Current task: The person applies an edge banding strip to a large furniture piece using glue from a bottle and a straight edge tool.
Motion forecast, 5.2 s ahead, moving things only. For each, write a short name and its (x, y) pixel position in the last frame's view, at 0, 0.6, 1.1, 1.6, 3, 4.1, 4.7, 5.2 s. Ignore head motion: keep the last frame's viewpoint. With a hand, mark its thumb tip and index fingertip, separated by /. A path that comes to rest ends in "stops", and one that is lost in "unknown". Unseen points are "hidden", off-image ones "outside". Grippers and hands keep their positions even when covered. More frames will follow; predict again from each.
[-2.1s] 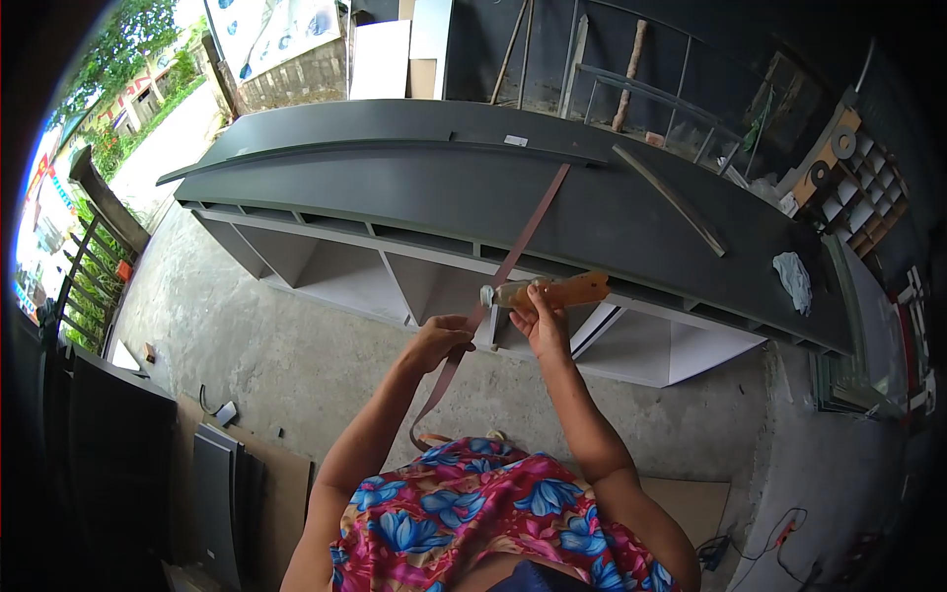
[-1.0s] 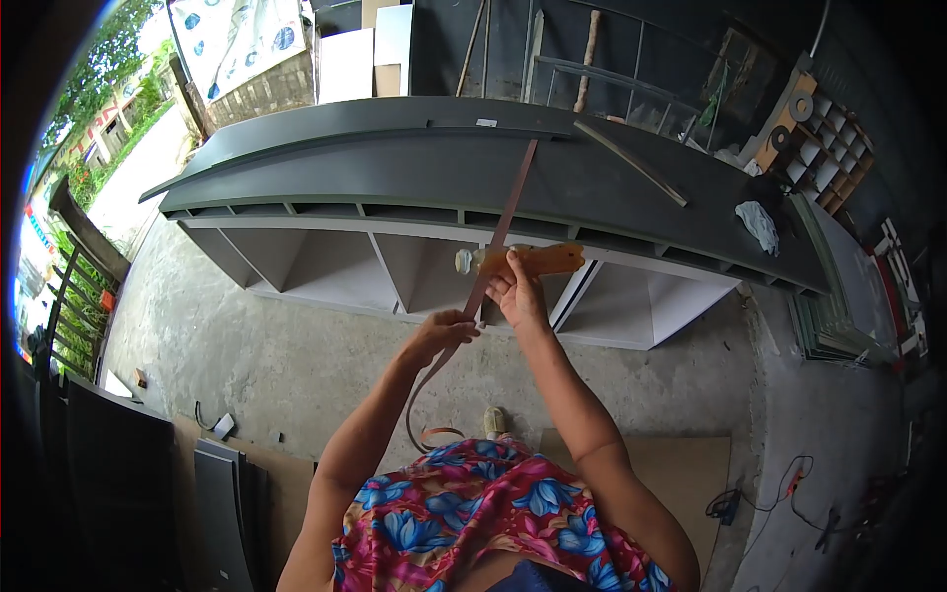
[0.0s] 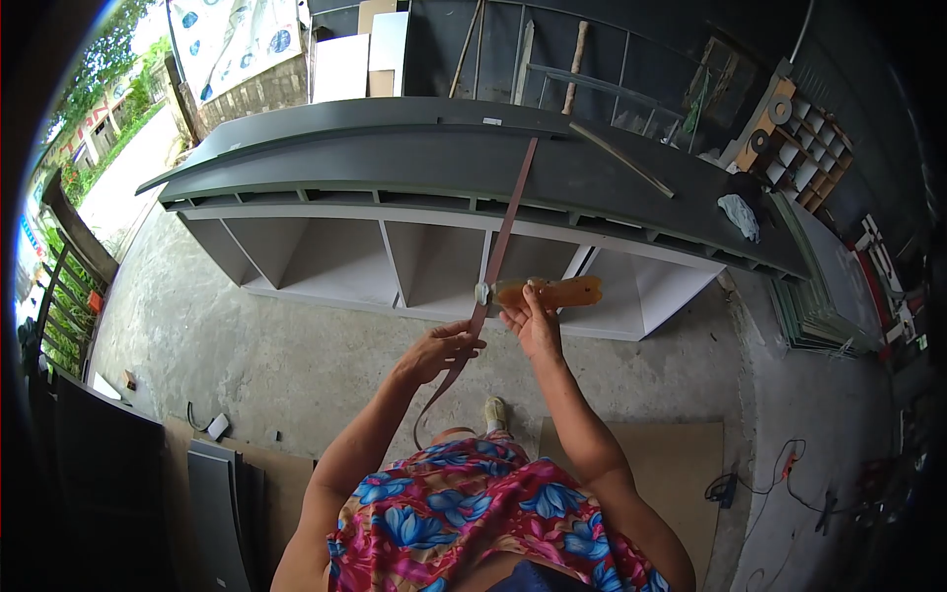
amber glue bottle: (543, 293) (537, 339) (535, 379) (563, 431) (520, 531) (478, 575) outside outside
reddish-brown edge banding strip: (476, 323) (479, 329) (487, 359) (502, 424) (458, 506) (415, 560) (430, 583) outside
left hand: (470, 338)/(478, 329) (469, 369)/(482, 361) (472, 412)/(484, 397) (490, 479)/(500, 464) (439, 561)/(454, 543) outside/(413, 588) outside outside
right hand: (527, 289)/(526, 287) (525, 339)/(520, 333) (522, 379)/(515, 371) (545, 434)/(543, 422) (498, 535)/(503, 518) (457, 575)/(455, 563) outside outside

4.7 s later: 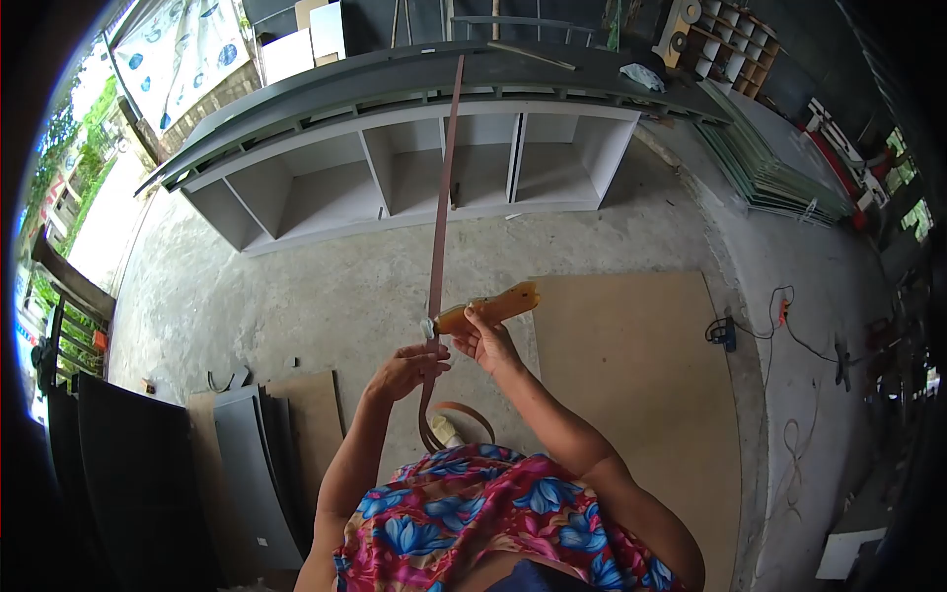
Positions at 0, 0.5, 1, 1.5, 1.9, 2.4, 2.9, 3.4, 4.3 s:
amber glue bottle: (485, 311) (513, 351) (518, 346) (525, 391) (527, 500) (599, 382) (492, 326) (496, 390) (463, 432)
reddish-brown edge banding strip: (435, 289) (464, 329) (460, 377) (428, 388) (431, 385) (418, 380) (430, 376) (424, 389) (377, 463)
left hand: (433, 357)/(442, 343) (470, 406)/(475, 392) (461, 416)/(470, 399) (423, 414)/(434, 403) (426, 413)/(440, 407) (419, 417)/(430, 413) (441, 427)/(451, 423) (443, 461)/(451, 446) (401, 546)/(403, 505)
right hand: (468, 312)/(467, 311) (497, 357)/(492, 350) (500, 347)/(491, 343) (514, 392)/(502, 389) (538, 501)/(512, 496) (605, 380)/(570, 371) (469, 321)/(465, 322) (475, 393)/(474, 381) (449, 438)/(446, 424)

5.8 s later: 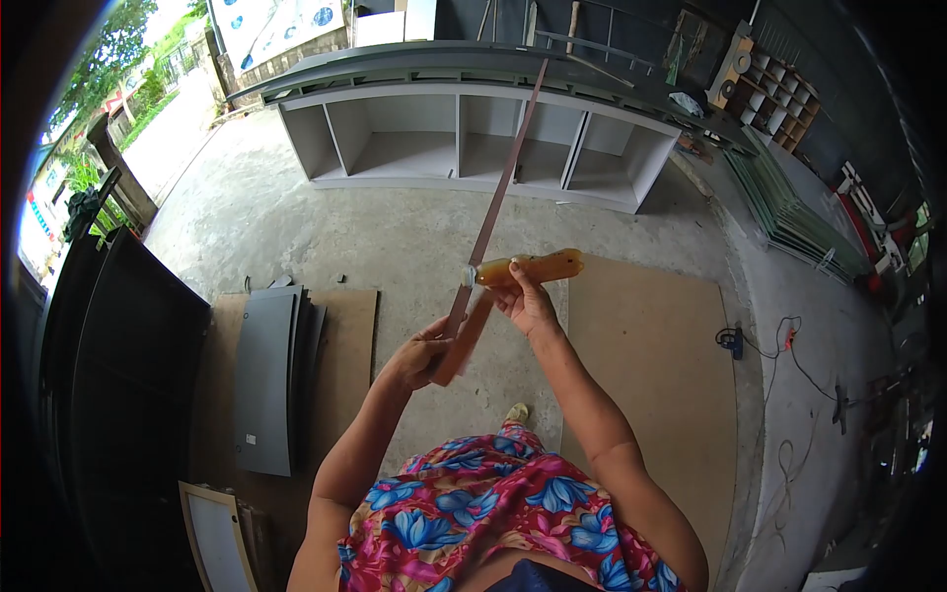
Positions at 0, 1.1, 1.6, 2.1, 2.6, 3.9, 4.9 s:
amber glue bottle: (525, 269) (555, 360) (592, 400) (585, 352) (591, 344) (591, 391) (529, 527)
reddish-brown edge banding strip: (479, 249) (511, 278) (531, 344) (529, 350) (556, 345) (556, 379) (475, 487)
left hand: (453, 340)/(463, 318) (503, 386)/(505, 370) (525, 463)/(516, 441) (503, 475)/(506, 449) (514, 469)/(531, 447) (520, 513)/(524, 487) (461, 577)/(473, 546)
right hand: (514, 268)/(508, 267) (548, 359)/(540, 351) (580, 403)/(577, 392) (573, 349)/(566, 342) (579, 335)/(569, 336) (580, 389)/(564, 384) (517, 531)/(509, 512)

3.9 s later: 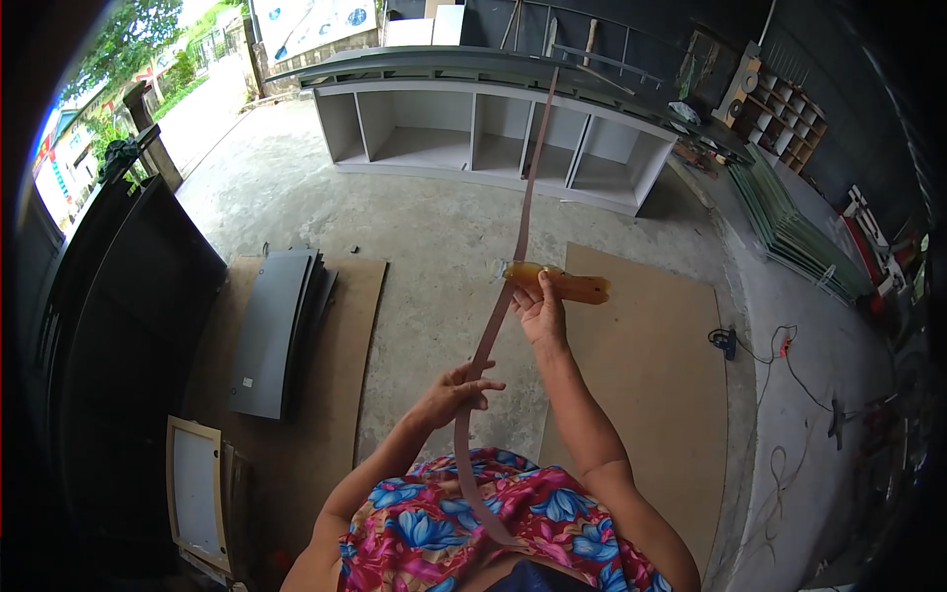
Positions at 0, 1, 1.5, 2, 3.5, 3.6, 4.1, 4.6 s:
amber glue bottle: (555, 281) (491, 392) (478, 418) (464, 445) (502, 552) (503, 553) (518, 567) (524, 569)
reddish-brown edge banding strip: (521, 252) (443, 319) (429, 332) (406, 361) (443, 510) (452, 510) (493, 512) (517, 437)
left hand: (484, 381)/(492, 365) (418, 436)/(435, 408) (402, 470)/(423, 440) (385, 504)/(405, 472) outside/(449, 579) outside/(453, 584) outside (483, 517)/(509, 516)
right hand: (545, 275)/(533, 275) (478, 389)/(474, 378) (463, 418)/(458, 405) (449, 446)/(443, 431) (492, 555)/(478, 537) (496, 556)/(478, 538) (512, 571)/(492, 552) (525, 575)/(504, 553)

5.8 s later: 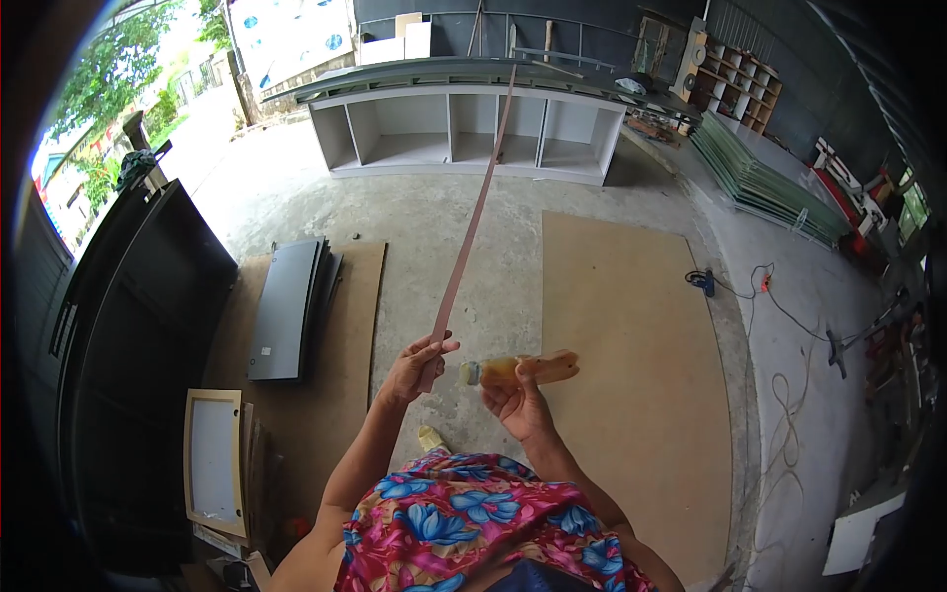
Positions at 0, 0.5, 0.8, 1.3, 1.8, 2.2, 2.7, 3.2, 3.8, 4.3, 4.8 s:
amber glue bottle: (522, 370) (499, 305) (458, 286) (430, 226) (435, 194) (443, 173) (447, 156) (458, 140) (457, 127) (457, 124) (480, 120)
reddish-brown edge banding strip: (475, 222) (462, 219) (436, 201) (384, 178) (383, 175) (399, 171) (406, 176) (420, 192) (420, 154) (432, 142) (454, 137)
left hand: (439, 341)/(449, 334) (420, 338)/(431, 335) (389, 326)/(399, 325) (319, 304)/(329, 305) (295, 300)/(300, 305) (287, 308)/(290, 316) (289, 310)/(292, 326) (304, 364)/(308, 371) (330, 257)/(335, 258) (419, 145)/(417, 148) (448, 137)/(447, 150)
right hand: (522, 370)/(505, 364) (491, 304)/(485, 302) (448, 284)/(444, 286) (421, 221)/(419, 228) (425, 187)/(424, 197) (435, 166)/(431, 177) (443, 148)/(435, 158) (453, 133)/(445, 143) (451, 122)/(444, 129) (451, 120)/(448, 129) (476, 117)/(470, 124)

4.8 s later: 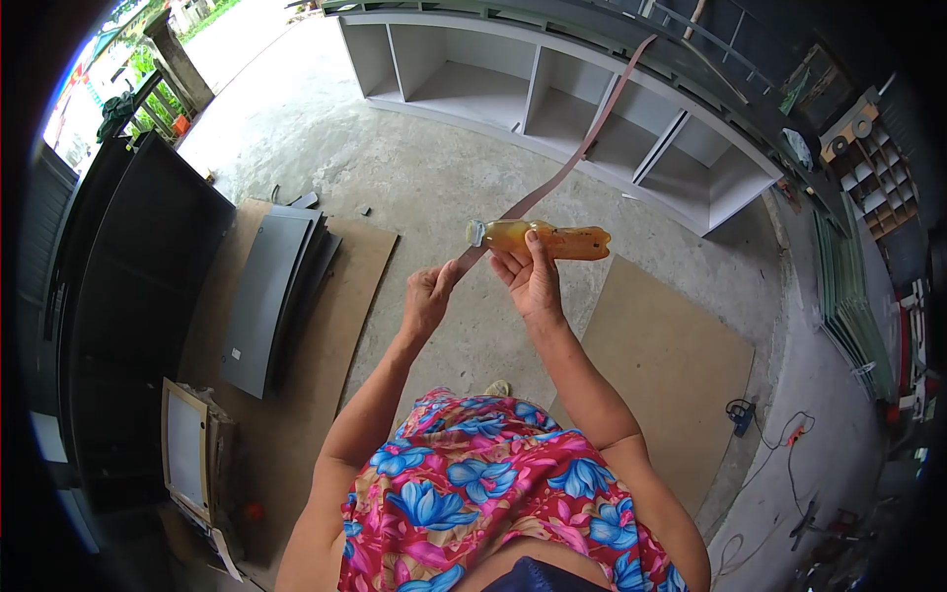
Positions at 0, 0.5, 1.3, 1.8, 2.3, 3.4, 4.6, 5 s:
amber glue bottle: (542, 238) (566, 218) (574, 112) (594, 89) (600, 80) (646, 69) (630, 56) (641, 56)
reddish-brown edge banding strip: (468, 259) (460, 246) (467, 162) (491, 173) (533, 109) (582, 60) (562, 38) (561, 37)
left hand: (453, 262)/(444, 290) (411, 278)/(401, 309) (356, 239)/(349, 270) (376, 271)/(376, 290) (449, 193)/(440, 199) (571, 62)/(569, 72) (529, 29)/(521, 42) (524, 23)/(514, 37)
right hand: (533, 234)/(518, 230) (560, 210)/(546, 211) (570, 99)/(553, 107) (588, 77)/(574, 83) (592, 70)/(583, 74) (642, 60)/(629, 63) (626, 47)/(618, 54) (634, 46)/(628, 52)

